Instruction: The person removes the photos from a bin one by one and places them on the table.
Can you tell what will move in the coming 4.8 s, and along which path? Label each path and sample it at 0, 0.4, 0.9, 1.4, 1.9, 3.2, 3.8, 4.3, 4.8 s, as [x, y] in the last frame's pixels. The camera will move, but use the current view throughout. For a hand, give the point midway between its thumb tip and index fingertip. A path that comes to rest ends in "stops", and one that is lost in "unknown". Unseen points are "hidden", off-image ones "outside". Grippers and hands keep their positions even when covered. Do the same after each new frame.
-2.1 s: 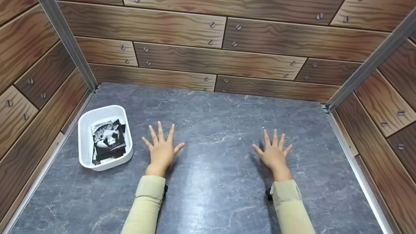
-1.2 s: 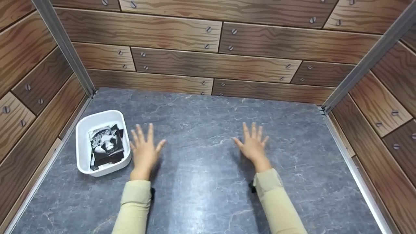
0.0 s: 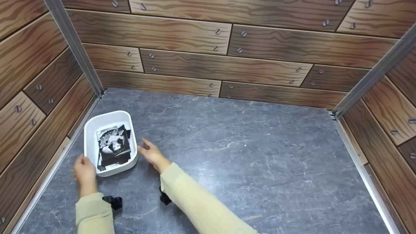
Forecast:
white plastic bin: [111, 143] [112, 143] [134, 139] [183, 139] [208, 150] [215, 156] stops
black-and-white photo with arched pattern: [114, 142] [115, 142] [136, 138] [182, 138] [206, 148] [210, 153] [208, 154] stops
left hand: [91, 160] [97, 160] [122, 152] [169, 151] [193, 160] [199, 164] stops
right hand: [148, 145] [144, 147] [164, 146] [209, 150] [234, 164] [223, 149] [222, 153] [224, 150] [223, 149]

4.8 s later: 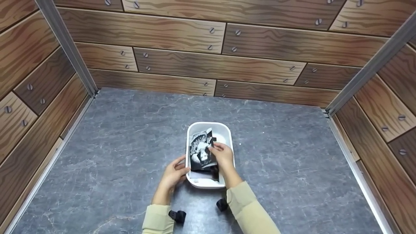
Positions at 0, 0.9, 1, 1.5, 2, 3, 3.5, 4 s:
black-and-white photo with arched pattern: [202, 150] [247, 131] stops
right hand: [218, 148] [259, 134] [260, 135] [263, 134] [269, 125] [222, 151] [220, 155] [219, 154]

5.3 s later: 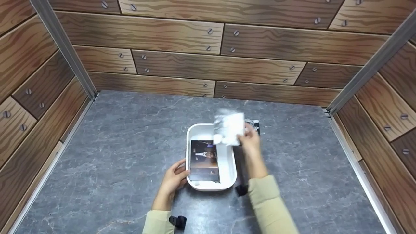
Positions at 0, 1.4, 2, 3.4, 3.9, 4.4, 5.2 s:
black-and-white photo of a busy scene: [229, 129] [274, 135] stops
right hand: [246, 133] [289, 143] [295, 130] [220, 153] unknown

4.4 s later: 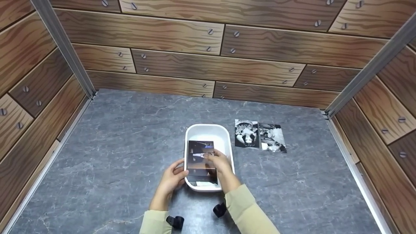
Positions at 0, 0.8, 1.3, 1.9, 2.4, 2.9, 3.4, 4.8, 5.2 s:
color photo of a man in a suit: [201, 158] [202, 155] [203, 149] [249, 127] [296, 131] [299, 139] [301, 145] stops
right hand: [213, 154] [217, 154] [220, 148] [265, 131] [308, 136] unknown

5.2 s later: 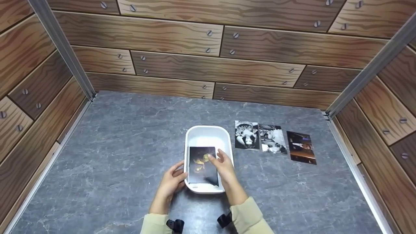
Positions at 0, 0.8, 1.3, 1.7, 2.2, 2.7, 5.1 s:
dark photo with golden figures: [203, 165] [201, 165] [201, 165] [203, 163] [201, 160] [214, 144] [334, 175]
right hand: [220, 155] [218, 161] [218, 161] [219, 161] [218, 159] [232, 148] [343, 157]

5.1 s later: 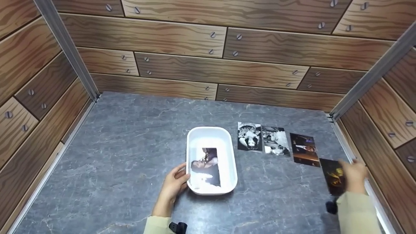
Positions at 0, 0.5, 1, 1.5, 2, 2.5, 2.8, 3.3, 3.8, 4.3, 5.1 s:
color portrait photo with white background: [205, 167] [205, 167] [205, 167] [205, 167] [203, 167] [203, 167] [203, 167] [203, 165] [205, 163] [206, 160] [241, 146]
right hand: [347, 160] [297, 133] [236, 148] [221, 157] [220, 161] [218, 160] [219, 160] [219, 159] [220, 157] [221, 155] [259, 147]

